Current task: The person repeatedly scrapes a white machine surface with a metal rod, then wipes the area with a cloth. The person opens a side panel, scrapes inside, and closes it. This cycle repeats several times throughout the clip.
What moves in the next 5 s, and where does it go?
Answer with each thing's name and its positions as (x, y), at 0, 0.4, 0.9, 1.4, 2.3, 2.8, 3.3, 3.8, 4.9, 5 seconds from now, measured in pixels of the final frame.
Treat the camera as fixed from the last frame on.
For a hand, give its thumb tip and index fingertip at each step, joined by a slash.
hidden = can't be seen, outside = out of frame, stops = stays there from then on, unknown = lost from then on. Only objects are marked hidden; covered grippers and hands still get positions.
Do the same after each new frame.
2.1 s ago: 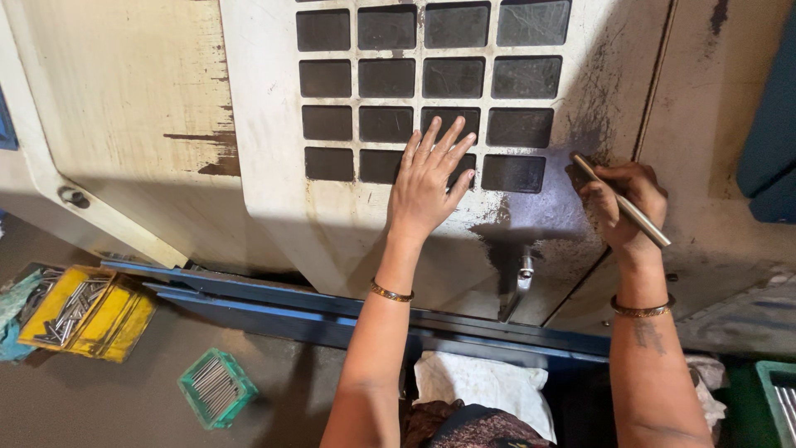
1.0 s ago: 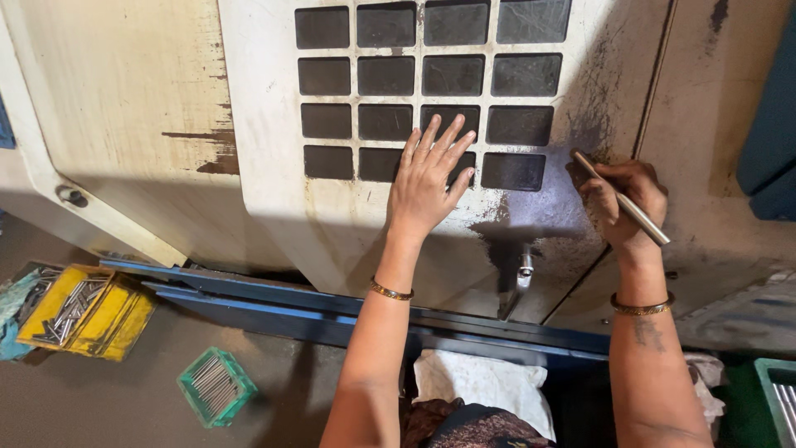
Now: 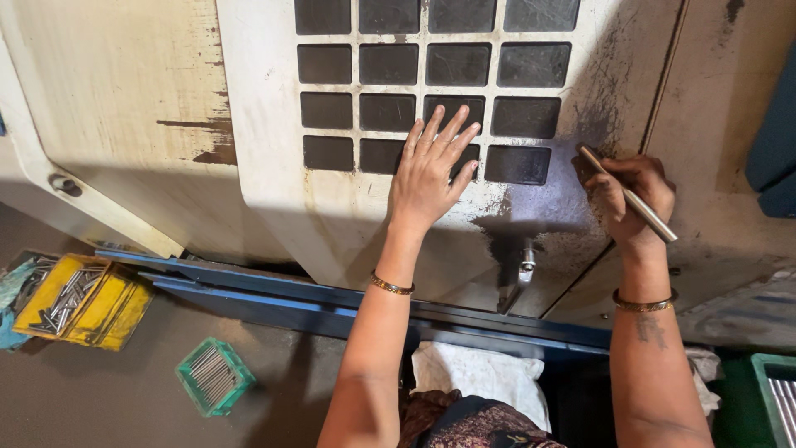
plain steel rod: (628, 194) (627, 194) (626, 192) (627, 183) (566, 187) (548, 155) (541, 158) (540, 158) (548, 140) (548, 144)
right hand: (598, 173)/(610, 167) (597, 174)/(607, 167) (596, 172)/(608, 165) (602, 162)/(609, 156) (521, 200)/(535, 162) (612, 170)/(589, 150) (600, 185)/(581, 168) (594, 189)/(576, 176) (569, 161)/(566, 132) (546, 159)/(546, 134)

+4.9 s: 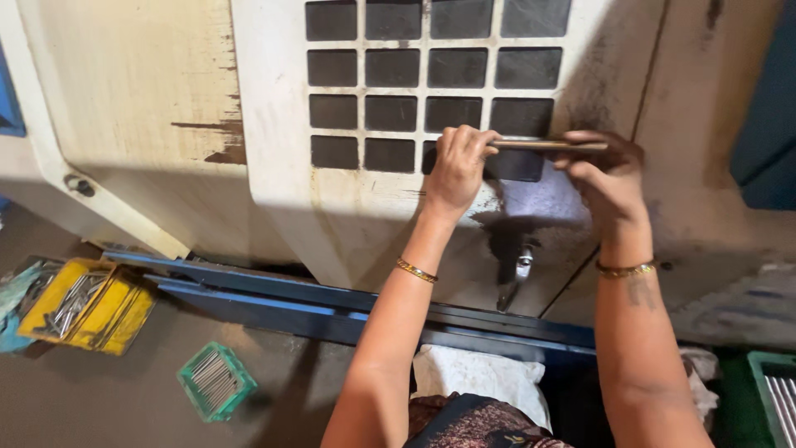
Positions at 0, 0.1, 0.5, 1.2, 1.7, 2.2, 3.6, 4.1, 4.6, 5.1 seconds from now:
plain steel rod: (547, 146) (546, 149) (563, 149) (653, 167) (669, 176) (680, 183) (543, 190) (477, 194) (495, 184) (485, 168)
machined steel rod: hidden hidden hidden hidden hidden hidden (475, 153) (475, 153) (509, 163) (486, 182)
white sliding machine door with grid window: (422, 92) (422, 92) (422, 92) (422, 92) (425, 90) (386, 96) (297, 102) (305, 123) stops
left hand: (491, 149)/(496, 135) (487, 149)/(496, 134) (493, 143)/(499, 122) (552, 250)/(572, 220) (524, 257)/(568, 235) (477, 247)/(508, 225) (434, 132)/(419, 96) (442, 158)/(425, 117) (444, 166)/(427, 124) (447, 168)/(431, 126)
right hand: (568, 166)/(564, 138) (545, 164)/(545, 140) (546, 154)/(544, 132) (634, 163)/(642, 146) (659, 172)/(658, 158) (666, 179)/(663, 166) (545, 157)/(518, 163) (480, 155)/(468, 150) (533, 153)/(507, 153) (508, 144)/(483, 155)

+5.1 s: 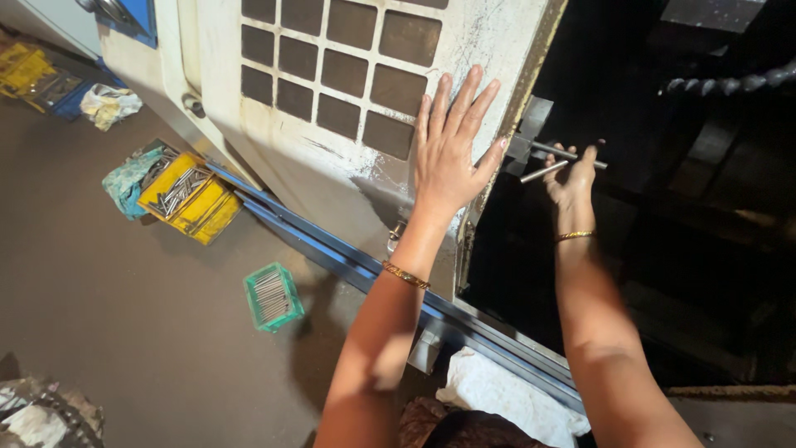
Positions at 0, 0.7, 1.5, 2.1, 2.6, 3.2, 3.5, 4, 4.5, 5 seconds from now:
plain steel rod: (567, 154) (535, 143) (533, 148) (535, 141) (560, 131) (560, 131) (560, 131) hidden hidden hidden
machined steel rod: (545, 172) (532, 159) (528, 161) (531, 156) (559, 185) outside outside outside (682, 358) (674, 390)
white sliding machine door with grid window: (322, 42) (322, 42) (322, 42) (322, 42) (322, 42) outside outside outside (514, 3) (538, 60)
left hand: (503, 142)/(495, 83) (502, 140)/(491, 82) (495, 144)/(486, 86) (500, 135)/(489, 79) (523, 130)/(516, 80) (435, 234)/(426, 220) (437, 232)/(427, 221) (482, 258)/(472, 242) (541, 303)/(538, 281) (582, 330)/(570, 302)
right hand: (607, 132)/(570, 137) (530, 139)/(571, 127) (511, 142)/(562, 140) (511, 139)/(562, 136) (534, 172)/(560, 165) outside outside outside (686, 406)/(680, 360) (643, 394)/(648, 375)

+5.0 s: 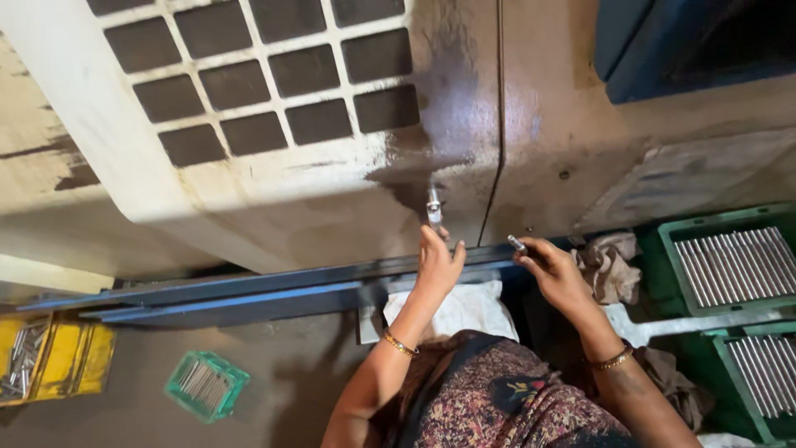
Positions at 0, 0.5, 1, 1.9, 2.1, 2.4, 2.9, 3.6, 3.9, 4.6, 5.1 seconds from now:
machined steel rod: (520, 246) (529, 268) (540, 280) (622, 322) (620, 323) (612, 322) (594, 293) (579, 291) (576, 298) (611, 283) (646, 323)
white sliding machine door with grid window: (262, 51) (324, 31) stops
small metal gauge: hidden hidden hidden (625, 341) (603, 342) (601, 334) (555, 300) (550, 297) (552, 304) (561, 302) hidden
left hand: (461, 243)/(439, 228) (538, 293)/(516, 258) (537, 279)/(525, 280) (595, 328)/(602, 318) (592, 328)/(599, 320) (585, 326)/(590, 319) (559, 277)/(572, 290) (556, 270)/(555, 288) (561, 272)/(565, 290) (567, 279)/(569, 292) (573, 306)/(581, 305)
right hand: (522, 260)/(518, 244) (523, 273)/(519, 261) (526, 284)/(520, 272) (612, 340)/(619, 331) (594, 336)/(609, 339) (591, 328)/(608, 333) (581, 307)/(586, 295) (570, 306)/(570, 300) (569, 309)/(567, 316) (579, 300)/(590, 298) (608, 316)/(622, 316)

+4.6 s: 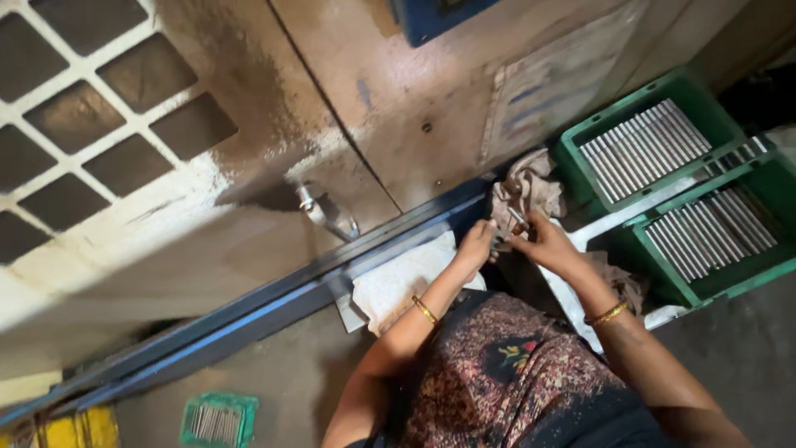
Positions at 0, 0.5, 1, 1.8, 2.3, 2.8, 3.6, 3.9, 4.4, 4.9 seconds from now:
machined steel rod: (519, 218) (570, 239) (646, 135) (681, 117) (686, 111) (685, 112) (701, 118) stops
pale pink wiping cloth: (529, 189) (529, 189) (529, 189) (529, 189) (529, 189) (529, 189) (529, 200) (515, 203) (514, 216) (492, 203)
left hand: (496, 218)/(502, 229) (509, 241)/(517, 237) (486, 235)/(495, 230) (461, 247)/(469, 242) (457, 249)/(465, 243) (465, 249)/(471, 241) (478, 253)/(480, 241) (503, 239)/(496, 209) (516, 199)/(533, 201) (482, 183)/(498, 183)
right hand: (509, 236)/(519, 230) (544, 239)/(558, 233) (626, 129)/(628, 123) (667, 119)/(674, 109) (680, 125)/(683, 111) (663, 136)/(678, 122) (523, 170)/(524, 179) (539, 171)/(530, 163) (519, 199)/(509, 182) (533, 220)/(534, 189)

